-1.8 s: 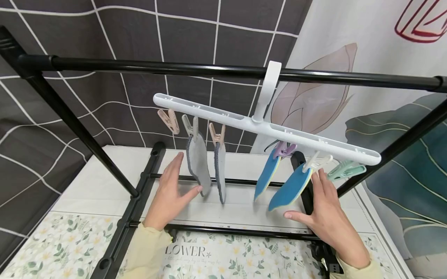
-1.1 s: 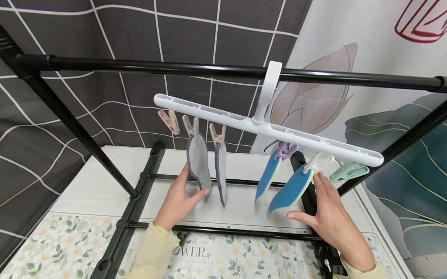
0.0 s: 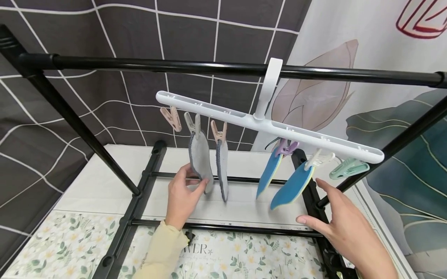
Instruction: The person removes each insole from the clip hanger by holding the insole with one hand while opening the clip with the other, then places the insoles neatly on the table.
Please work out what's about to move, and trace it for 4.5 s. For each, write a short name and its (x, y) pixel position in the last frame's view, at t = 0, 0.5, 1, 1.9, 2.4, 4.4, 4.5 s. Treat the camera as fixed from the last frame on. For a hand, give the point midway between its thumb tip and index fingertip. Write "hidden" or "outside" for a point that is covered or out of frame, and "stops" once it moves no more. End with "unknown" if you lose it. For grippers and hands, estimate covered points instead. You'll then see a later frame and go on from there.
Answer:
right hand: (312, 200) (304, 213) (289, 220) (239, 207) (218, 182) (192, 141) (193, 140)

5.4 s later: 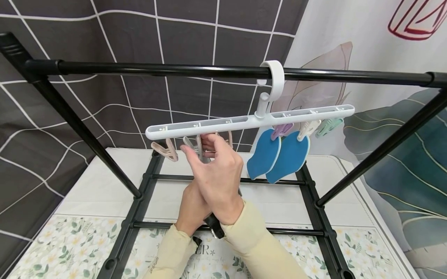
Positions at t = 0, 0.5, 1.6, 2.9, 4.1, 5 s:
gray fleece insole: hidden hidden hidden (202, 184) (196, 185) (192, 213)
white clip hanger: (259, 120) (259, 120) (263, 120) (266, 121) (272, 120) (275, 121)
left hand: (219, 185) (219, 186) (214, 189) (208, 191) (181, 195) (170, 222)
right hand: (193, 142) (192, 143) (195, 141) (199, 136) (205, 131) (205, 132)

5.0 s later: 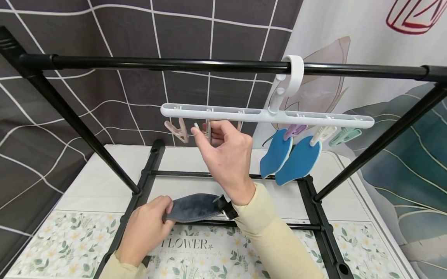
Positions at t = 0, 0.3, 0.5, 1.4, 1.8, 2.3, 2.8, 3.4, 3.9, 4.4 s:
gray fleece insole: (190, 208) (189, 215) (191, 223) (194, 241) (193, 243) (190, 239) (187, 239) (187, 238) (189, 238) (168, 237)
left hand: (168, 217) (167, 225) (166, 231) (173, 248) (176, 249) (176, 249) (177, 251) (179, 249) (183, 250) (190, 242)
right hand: (201, 128) (202, 128) (202, 129) (206, 130) (207, 130) (207, 130) (207, 130) (211, 127) (220, 127) (233, 129)

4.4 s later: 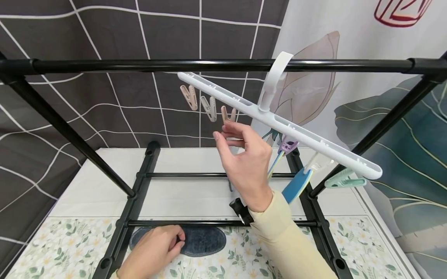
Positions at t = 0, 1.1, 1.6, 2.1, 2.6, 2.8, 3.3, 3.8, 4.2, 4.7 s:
gray fleece insole: (230, 183) (230, 183) (230, 183) (230, 183) (228, 160) (229, 160) (226, 163) (226, 171) (228, 181) (227, 182)
left hand: (186, 244) (205, 178) (221, 173) (231, 170) (232, 171) (232, 173) (232, 180) (232, 184) (232, 186) (234, 188)
right hand: (223, 128) (238, 123) (237, 123) (235, 123) (235, 122) (235, 122) (233, 122) (227, 124) stops

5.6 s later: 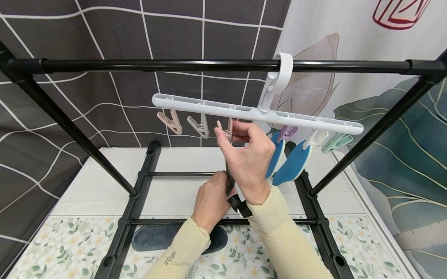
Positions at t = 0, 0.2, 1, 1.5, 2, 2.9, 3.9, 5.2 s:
gray fleece insole: (229, 177) (229, 175) (230, 172) (230, 170) (230, 169) (228, 169) (226, 170) (215, 179)
white clip hanger: (263, 115) (263, 114) (265, 115) (265, 114) (265, 113) (270, 112) (275, 113) (279, 113)
left hand: (233, 188) (233, 188) (233, 189) (233, 190) (233, 191) (227, 192) (218, 193) (197, 199)
right hand: (227, 126) (227, 126) (230, 126) (231, 125) (232, 124) (236, 123) (240, 123) (243, 124)

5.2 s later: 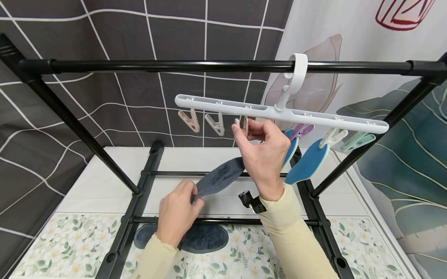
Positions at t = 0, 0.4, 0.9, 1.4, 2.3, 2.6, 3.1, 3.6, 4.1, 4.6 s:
gray fleece insole: (217, 179) (213, 184) (209, 194) (204, 204) (195, 220) (193, 224) (193, 237) (194, 250) (193, 262) (191, 264)
left hand: (198, 198) (193, 201) (187, 209) (181, 218) (171, 236) (169, 240) (168, 253) (169, 264) (169, 270) (166, 275)

